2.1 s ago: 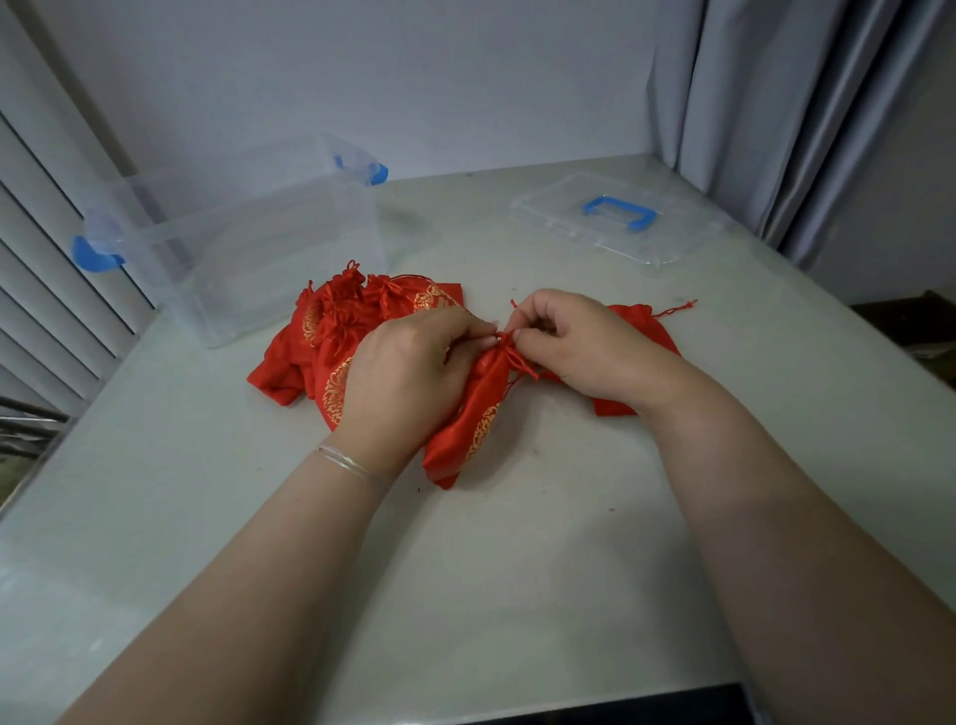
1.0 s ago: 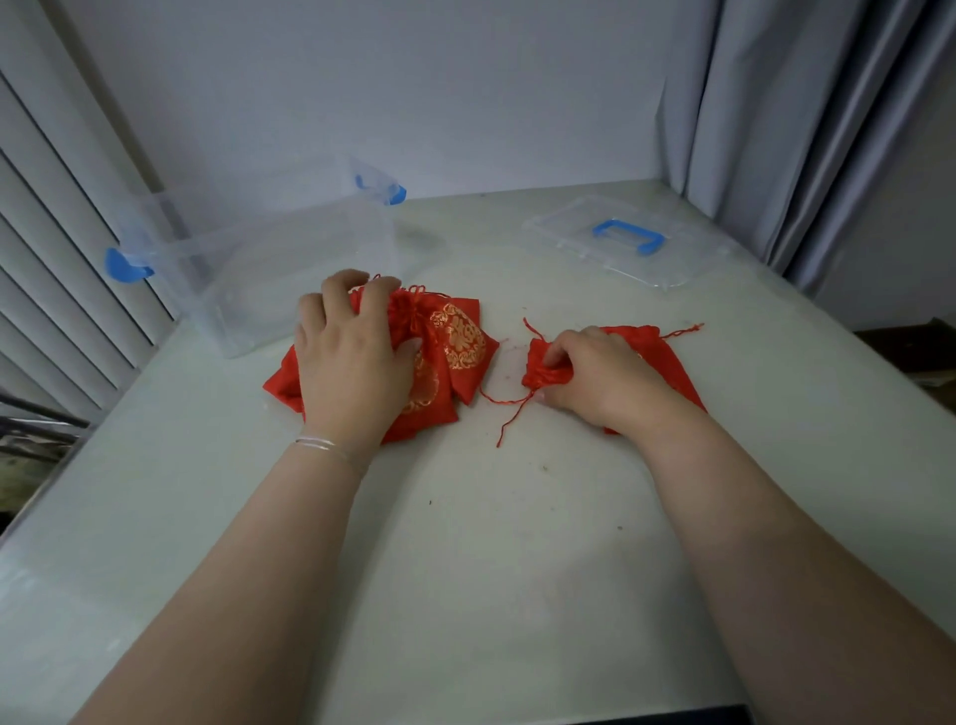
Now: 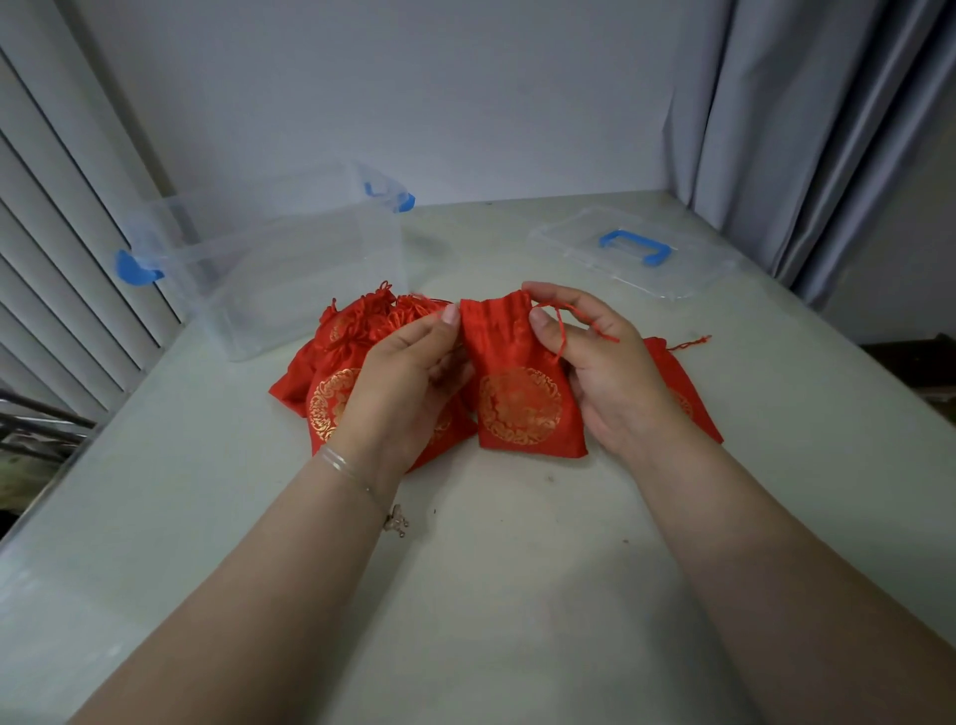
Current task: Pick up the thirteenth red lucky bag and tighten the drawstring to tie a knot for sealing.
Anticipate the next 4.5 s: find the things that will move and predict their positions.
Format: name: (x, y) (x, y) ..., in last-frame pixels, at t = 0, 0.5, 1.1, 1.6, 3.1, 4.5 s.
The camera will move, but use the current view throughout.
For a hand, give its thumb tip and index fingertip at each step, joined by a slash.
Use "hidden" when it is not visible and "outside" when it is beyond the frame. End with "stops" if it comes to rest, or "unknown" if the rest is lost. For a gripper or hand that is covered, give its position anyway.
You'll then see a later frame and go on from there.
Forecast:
red lucky bag with gold emblem: (520, 381) (521, 370) (546, 355) (496, 418) (498, 423) (501, 430)
left hand: (463, 312)/(484, 328) (427, 301)/(455, 301) (401, 295)/(430, 332) (440, 303)/(465, 331) (502, 333)/(521, 325) (499, 349)/(510, 337)
right hand: (525, 316)/(522, 289) (564, 294)/(554, 293) (650, 266)/(629, 278) (551, 333)/(558, 351) (510, 346)/(508, 337) (522, 339)/(512, 343)

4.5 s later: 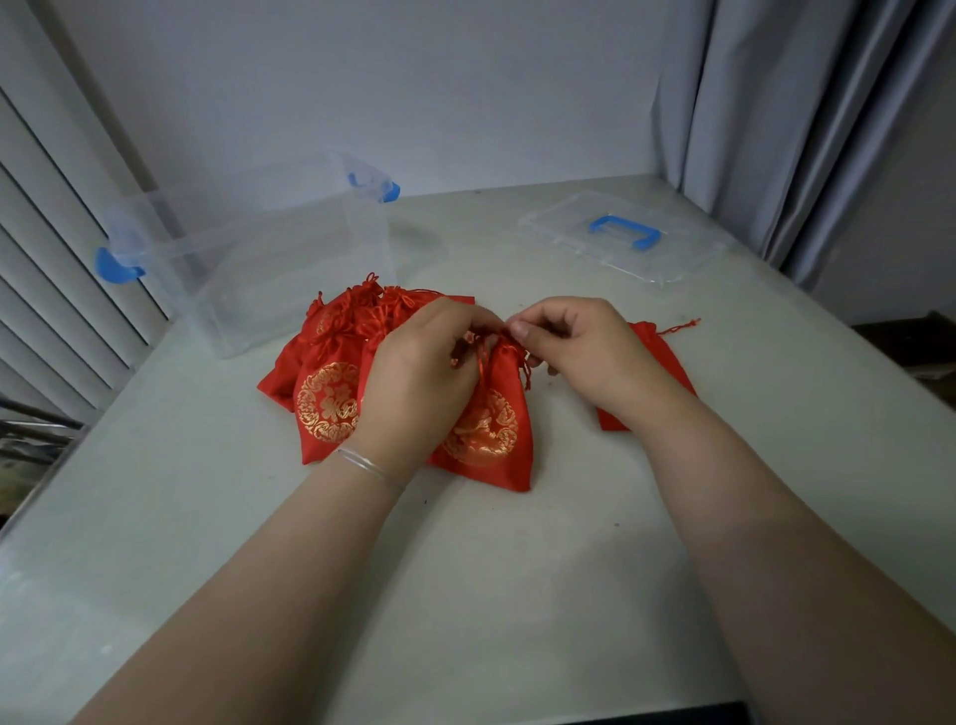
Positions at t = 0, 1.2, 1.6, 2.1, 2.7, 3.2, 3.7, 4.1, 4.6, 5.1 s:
red lucky bag with gold emblem: (490, 419) (494, 416) (483, 403) (485, 412) (488, 422) (479, 425) (468, 441) (465, 447) (464, 425) (467, 426)
left hand: (485, 337)/(496, 324) (493, 328)/(488, 339) (470, 332)/(473, 324) (455, 373)/(486, 349) (489, 360)/(491, 369) (498, 318)/(498, 355) (494, 383)/(493, 370) (499, 380)/(492, 374) (476, 345)/(478, 335) (478, 358)/(473, 345)
right hand: (509, 326)/(498, 331) (524, 327)/(523, 340) (506, 353)/(501, 353) (518, 349)/(516, 354) (526, 376)/(525, 373) (510, 338)/(502, 353) (484, 353)/(483, 358) (485, 339)/(469, 324) (486, 342)/(490, 357) (488, 353)/(490, 372)

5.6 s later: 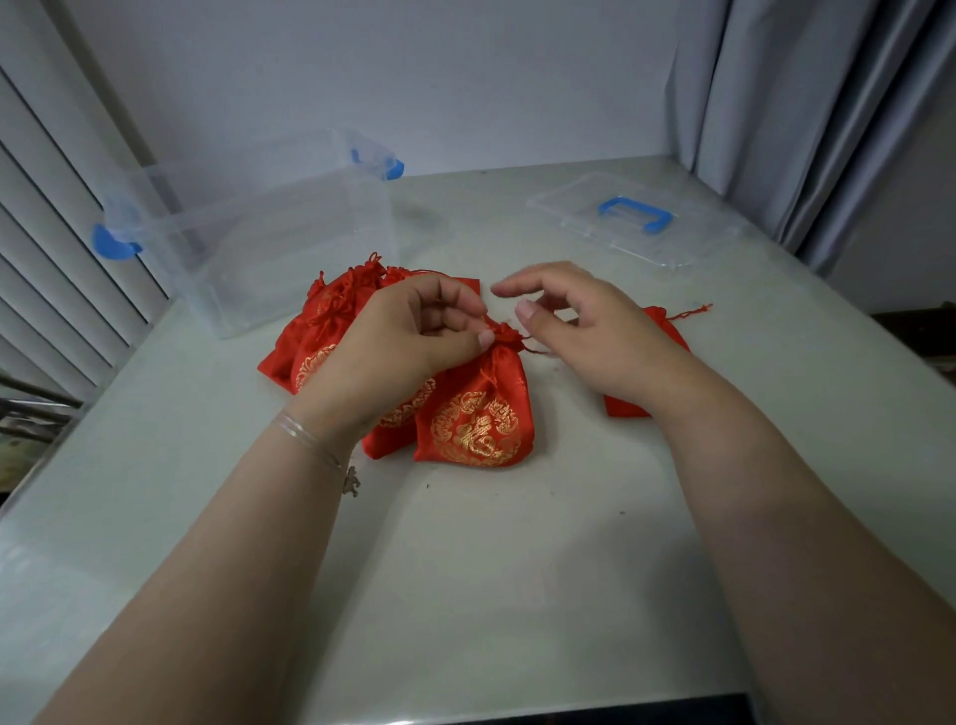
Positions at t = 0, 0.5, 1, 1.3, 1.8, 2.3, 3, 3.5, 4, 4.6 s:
red lucky bag with gold emblem: (478, 411) (476, 416) (482, 424) (480, 424) (481, 423) (497, 386) (474, 412) (471, 423) (484, 429) (475, 415)
left hand: (489, 343)/(485, 315) (484, 328)/(494, 304) (499, 333)/(505, 318) (504, 335)/(498, 313) (498, 329)/(500, 327) (485, 298)/(498, 308) (486, 312)/(486, 307) (501, 353)/(500, 334) (488, 354)/(487, 354) (494, 332)/(493, 335)
right hand: (513, 307)/(493, 302) (510, 309)/(505, 337) (511, 343)/(503, 336) (514, 346)/(505, 344) (507, 319)/(500, 336) (506, 307)/(506, 314) (496, 321)/(494, 333) (491, 332)/(503, 349) (488, 329)/(500, 358) (497, 339)/(492, 341)

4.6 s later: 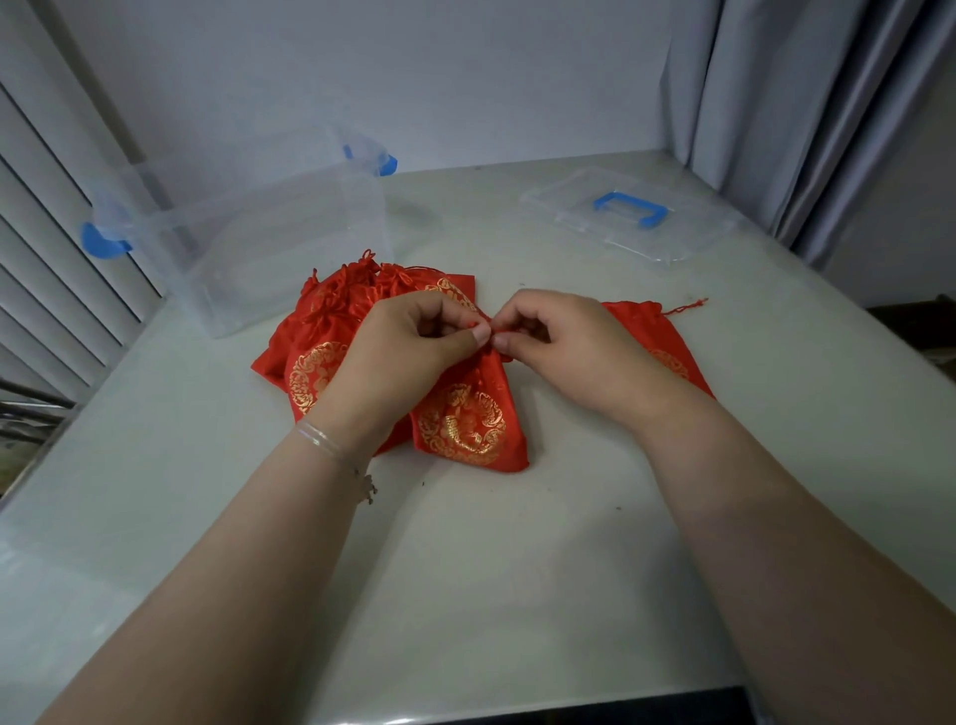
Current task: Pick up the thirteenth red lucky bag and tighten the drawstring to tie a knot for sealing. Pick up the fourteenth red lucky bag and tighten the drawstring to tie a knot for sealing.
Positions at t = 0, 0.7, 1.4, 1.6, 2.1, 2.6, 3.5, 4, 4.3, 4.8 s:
red lucky bag with gold emblem: (469, 411) (470, 405) (521, 410) (518, 412) (513, 420) (514, 421) (489, 375) (463, 361) (430, 409) (430, 409)
red lucky bag with gold emblem: (654, 350) (654, 350) (654, 350) (654, 350) (654, 350) (654, 350) (654, 350) (624, 364) (605, 343) (518, 329)
left hand: (488, 328)/(486, 331) (476, 336)/(473, 330) (485, 330)/(500, 312) (476, 338)/(492, 331) (494, 328)/(510, 319) (496, 329)/(504, 323) (500, 323)/(483, 260) (474, 304)/(436, 265) (511, 313)/(500, 354) (423, 259)/(476, 280)
right hand: (490, 335)/(486, 337) (494, 307)/(491, 321) (499, 291)/(503, 322) (488, 299)/(492, 320) (507, 348)/(490, 335) (518, 345)/(503, 336) (537, 282)/(538, 279) (636, 333)/(668, 310) (619, 279)/(604, 273) (551, 266)/(560, 245)

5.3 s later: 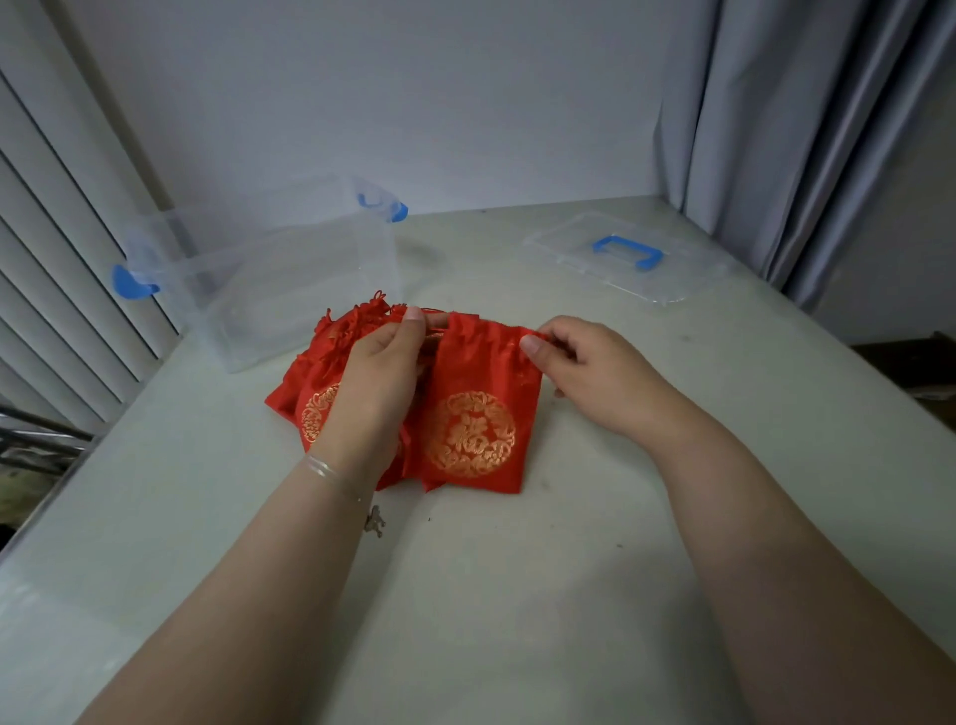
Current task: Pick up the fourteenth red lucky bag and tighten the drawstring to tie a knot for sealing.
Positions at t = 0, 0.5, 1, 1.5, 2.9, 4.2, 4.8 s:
red lucky bag with gold emblem: (478, 407) (513, 407) (526, 447) (515, 450) (522, 437) (459, 448) (519, 451)
left hand: (417, 306)/(464, 327) (398, 293)/(437, 339) (504, 371)/(506, 367) (478, 378)/(497, 376) (477, 373)/(477, 367) (471, 355)/(492, 352) (491, 363)/(502, 370)
right hand: (516, 339)/(519, 354) (543, 335)/(550, 361) (522, 352)/(528, 376) (523, 306)/(526, 361) (503, 361)/(511, 374) (505, 361)/(499, 357) (523, 358)/(523, 359)

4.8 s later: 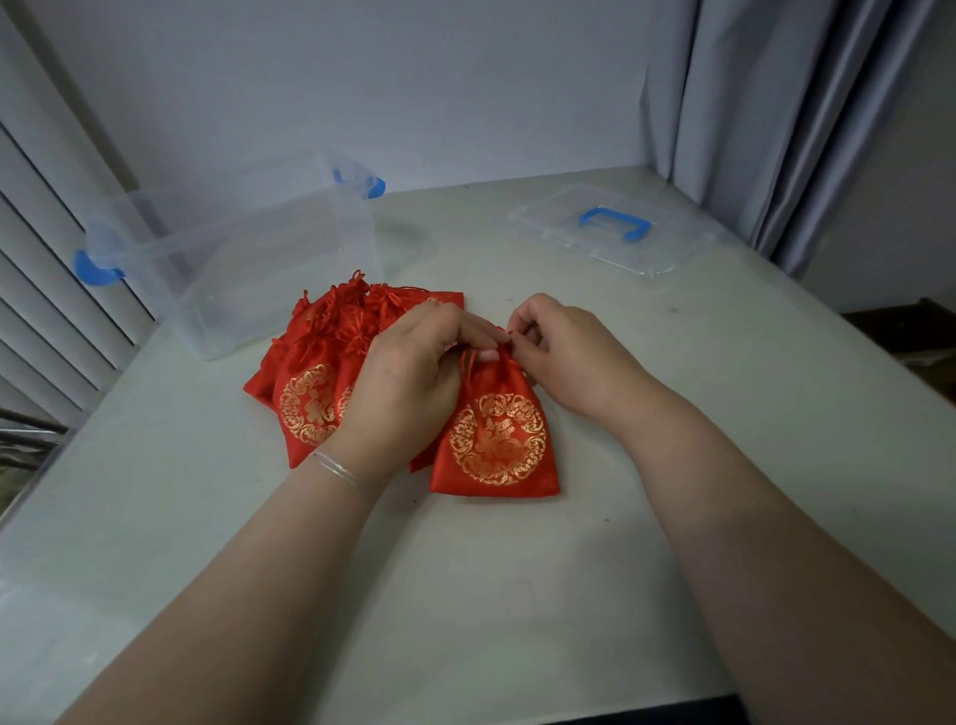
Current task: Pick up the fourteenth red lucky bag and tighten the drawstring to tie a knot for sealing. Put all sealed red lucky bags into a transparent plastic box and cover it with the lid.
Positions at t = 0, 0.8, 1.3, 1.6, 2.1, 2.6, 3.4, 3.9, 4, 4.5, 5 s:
red lucky bag with gold emblem: (496, 428) (425, 465) (432, 476) (435, 479) (419, 452) (491, 428) (441, 446) (436, 433) (443, 433) (448, 439) (445, 426)
left hand: (471, 340)/(483, 347) (458, 334)/(453, 379) (490, 386)/(485, 382) (488, 381)/(482, 378) (482, 352)/(483, 362) (458, 356)/(461, 340) (464, 364)/(479, 353) (465, 356)/(475, 344) (473, 353)/(481, 342) (478, 356)/(490, 352) (457, 355)/(457, 356)
right hand: (506, 334)/(506, 335) (462, 351)/(457, 354) (461, 358)/(450, 363) (459, 345)/(455, 340) (476, 329)/(459, 333) (472, 351)/(468, 321) (475, 358)/(477, 367) (483, 346)/(477, 346) (489, 350)/(478, 347) (501, 363)/(498, 364) (504, 360)/(510, 363)

